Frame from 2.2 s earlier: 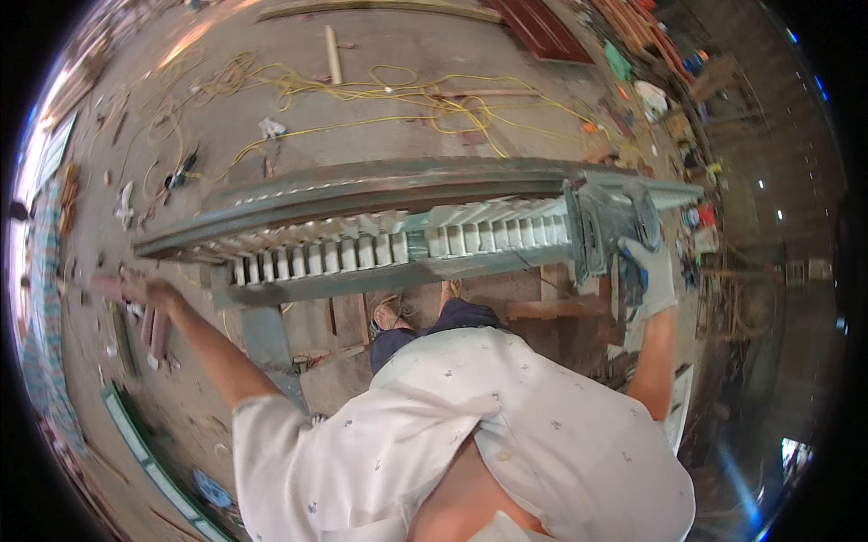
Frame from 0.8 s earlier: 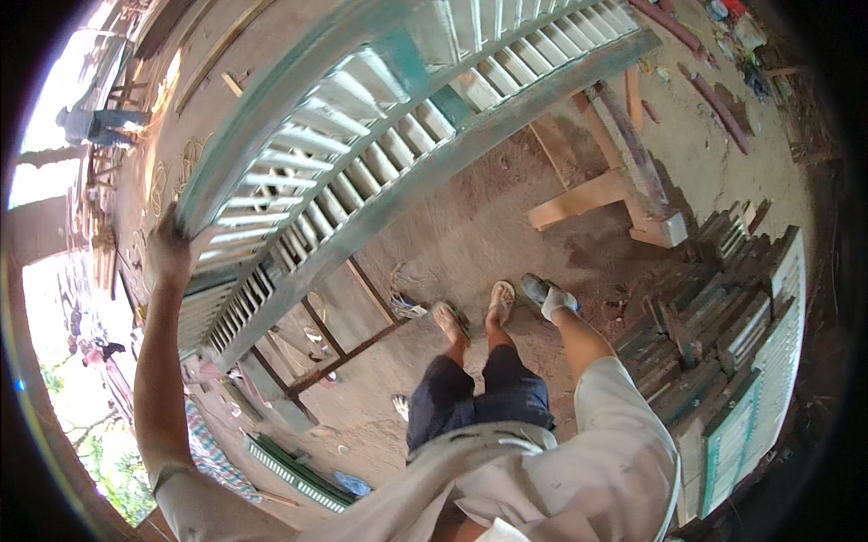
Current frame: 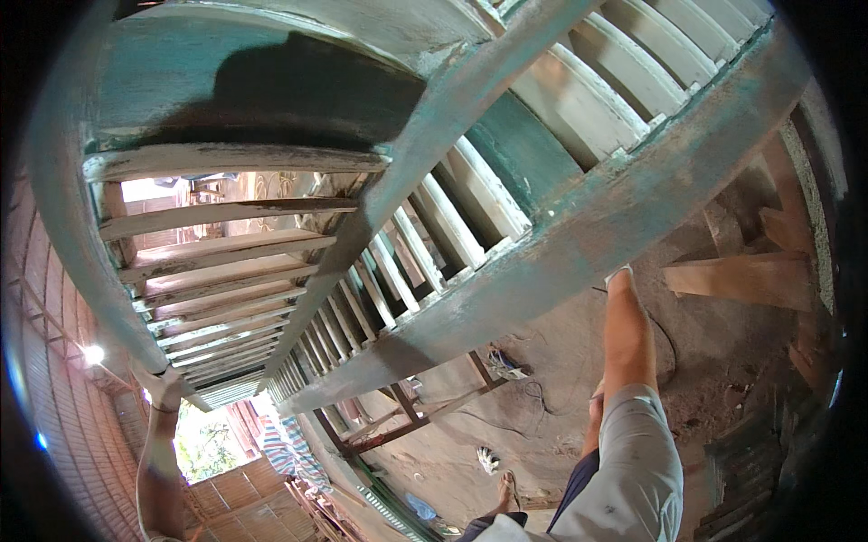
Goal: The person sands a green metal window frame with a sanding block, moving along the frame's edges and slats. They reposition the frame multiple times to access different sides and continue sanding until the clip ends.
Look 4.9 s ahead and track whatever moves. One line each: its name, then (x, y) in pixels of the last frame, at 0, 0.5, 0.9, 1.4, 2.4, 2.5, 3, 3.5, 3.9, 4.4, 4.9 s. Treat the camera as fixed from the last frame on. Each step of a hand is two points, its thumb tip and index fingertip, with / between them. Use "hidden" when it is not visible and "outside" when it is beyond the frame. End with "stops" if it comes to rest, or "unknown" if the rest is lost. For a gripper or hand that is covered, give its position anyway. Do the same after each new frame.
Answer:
electric hand sander: (622, 317) (613, 280) stops
green louvered shutter with white slats: (244, 203) (341, 260) (350, 191) (290, 331) (285, 329) (266, 341) (348, 306) (366, 296) (358, 252) (413, 263) (422, 250)
left hand: (168, 366)/(142, 343) (224, 392)/(196, 376) (230, 339)/(196, 317) (224, 364)/(215, 339) (215, 391)/(217, 391) (197, 400)/(199, 402) (243, 420)/(258, 406) (233, 397)/(220, 383) (211, 312)/(211, 316) (252, 308)/(263, 317) (249, 327)/(254, 335)
right hand: (599, 234)/(597, 240) (595, 340)/(598, 343) (340, 127)/(360, 48) outside outside outside outside (569, 87)/(545, 109) (452, 233)/(449, 246) (547, 320)/(537, 325) (496, 281)/(452, 265)

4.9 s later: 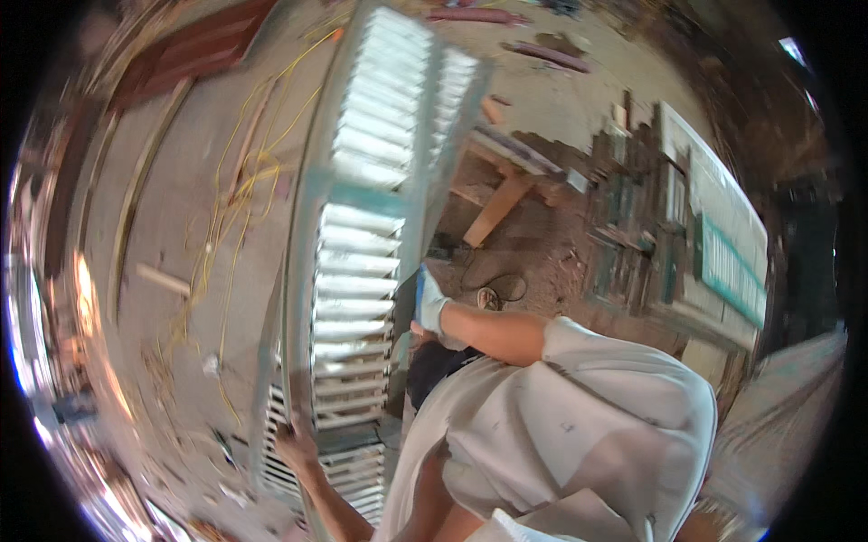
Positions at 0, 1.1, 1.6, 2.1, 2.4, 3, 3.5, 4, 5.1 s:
green louvered shutter with white slats: (355, 291) (553, 314) (638, 300) (736, 323) (726, 306) (716, 287) (714, 267) (712, 266) (731, 276)
left hand: (295, 411)/(291, 429) (361, 411)/(328, 430) (357, 388)/(310, 392) (502, 332)/(439, 300) (677, 253)/(662, 210) (732, 235)/(723, 221) (720, 211)/(707, 196) (726, 215)/(720, 200) (685, 157)/(668, 141)
right hand: (422, 263)/(392, 275) (405, 283)/(375, 295) (436, 242)/(416, 243) (621, 259)/(625, 257) (679, 307)/(676, 283) (700, 338)/(704, 327) (714, 312)/(710, 300) (714, 309)/(699, 322) (720, 329)/(715, 325)

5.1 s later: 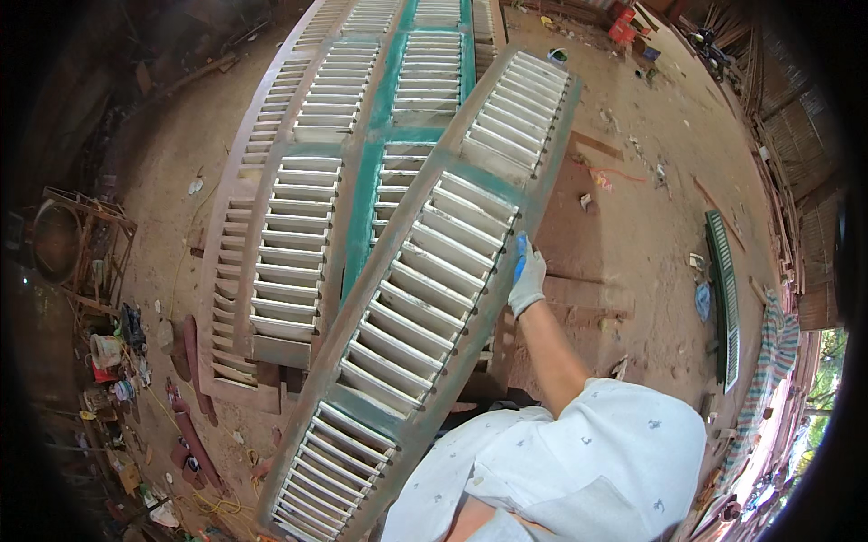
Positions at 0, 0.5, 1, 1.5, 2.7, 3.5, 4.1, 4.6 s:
green louvered shutter with white slats: (427, 287) (423, 337) (421, 383) (441, 370) (412, 493) (426, 514) stops
left hand: (282, 478)/(274, 479) (284, 494)/(276, 490) (311, 523)/(310, 511) (329, 523)/(333, 510) (386, 498)/(388, 493) (419, 521)/(407, 519) outside (577, 515)/(579, 509)
right hand: (525, 234)/(516, 238) (523, 214)/(519, 223) (495, 231)/(500, 213) (478, 271)/(505, 249) (528, 438)/(526, 447) (543, 430)/(541, 435) (514, 461)/(518, 462) (530, 403)/(533, 401)

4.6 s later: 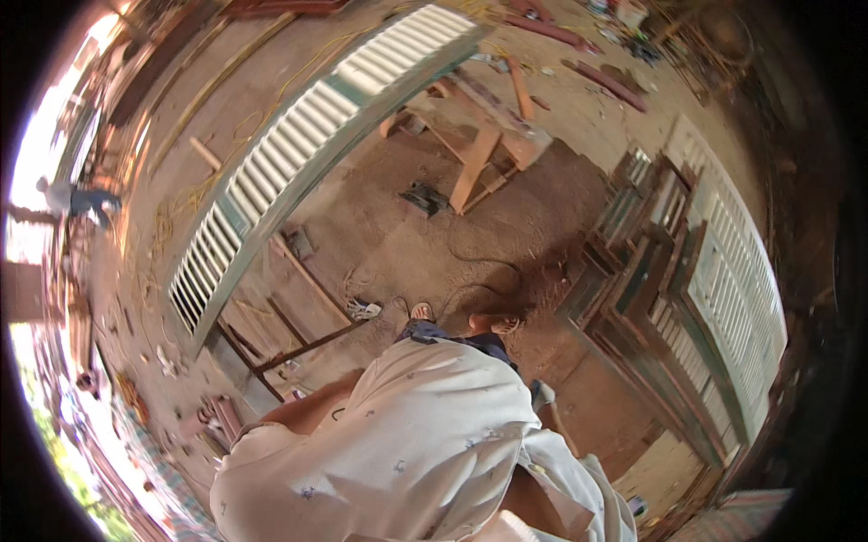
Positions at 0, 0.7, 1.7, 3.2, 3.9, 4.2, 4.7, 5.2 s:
electric hand sander: (425, 199) (425, 199) hidden (433, 249) (649, 135) (625, 55) (532, 24) outside
green louvered shutter with white slats: (287, 149) (287, 149) (311, 157) (408, 95) stops
left hand: (379, 374)/(374, 376) (389, 326)/(382, 316) (297, 141)/(288, 136) (391, 120)/(387, 89) (395, 121)/(395, 94) (380, 85)/(369, 80) (373, 80)/(358, 91) (373, 86)/(357, 93)
right hand: (530, 379)/(529, 383) (541, 329)/(538, 337) (484, 236)/(483, 242) (456, 234)/(463, 230) (648, 149)/(652, 146) (622, 71)/(634, 82) (540, 41)/(554, 33) outside

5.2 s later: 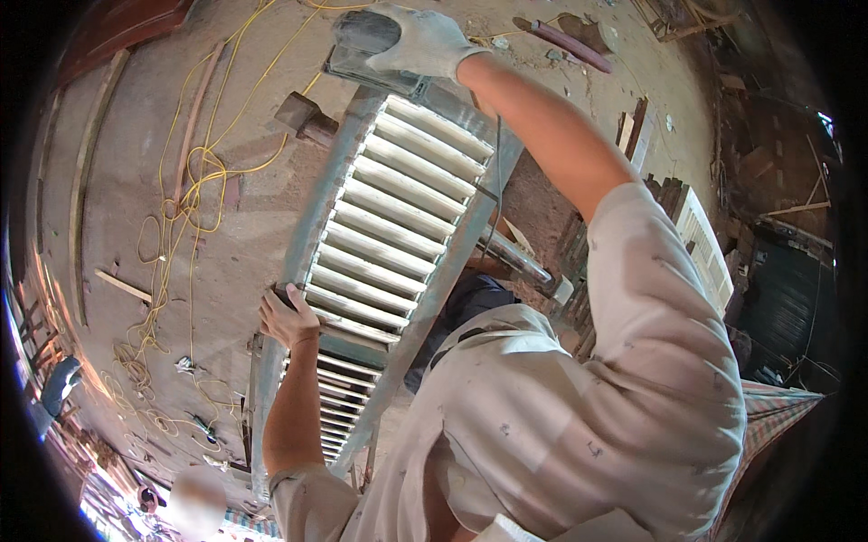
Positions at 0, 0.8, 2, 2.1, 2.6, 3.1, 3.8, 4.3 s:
electric hand sander: (376, 51) (434, 78) (510, 123) (489, 102) (358, 66) (487, 98) (514, 125) (521, 157)
left hand: (291, 284)/(273, 288) (296, 289)/(278, 287) (292, 284)/(275, 281) (293, 283)/(276, 282) (294, 286)/(277, 283) (291, 282)/(274, 280) (287, 282)/(270, 280) (283, 282)/(262, 273)
right hand: (381, 65)/(383, 11) (441, 88)/(445, 35) (519, 131)/(534, 84) (496, 114)/(508, 65) (367, 69)/(352, 17) (498, 108)/(504, 60) (516, 127)/(545, 87) (527, 132)/(562, 117)

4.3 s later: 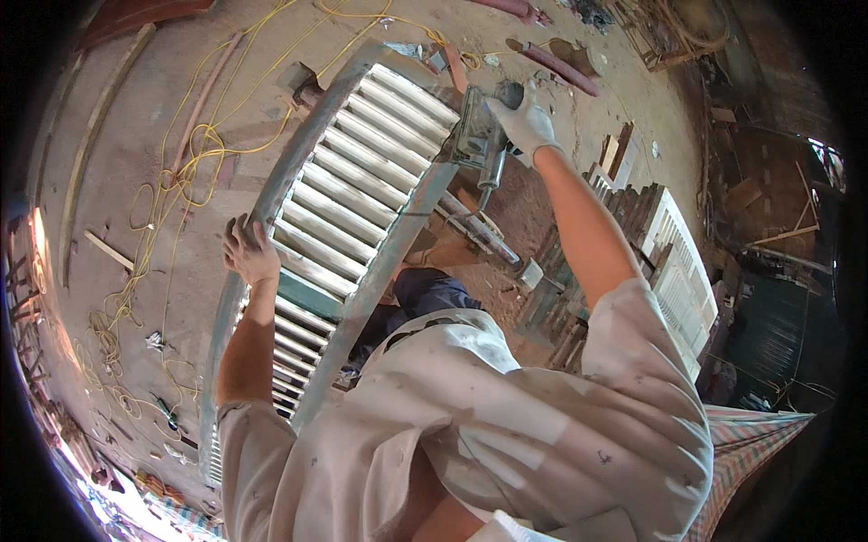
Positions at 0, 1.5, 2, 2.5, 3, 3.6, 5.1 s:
electric hand sander: (487, 129) (397, 271) (351, 359) (387, 286) (437, 200) (477, 144) (452, 180)
left hand: (258, 222)/(241, 216) (414, 302)/(396, 297) (355, 387)/(349, 382) (395, 322)/(388, 319) (447, 235)/(434, 238) (486, 178)/(478, 175) (455, 233)/(443, 222)
right hand: (489, 102)/(526, 98) (403, 255)/(408, 243) (344, 359)/(352, 352) (396, 273)/(397, 265) (448, 174)/(453, 172) (498, 114)/(494, 109) (473, 160)/(474, 155)

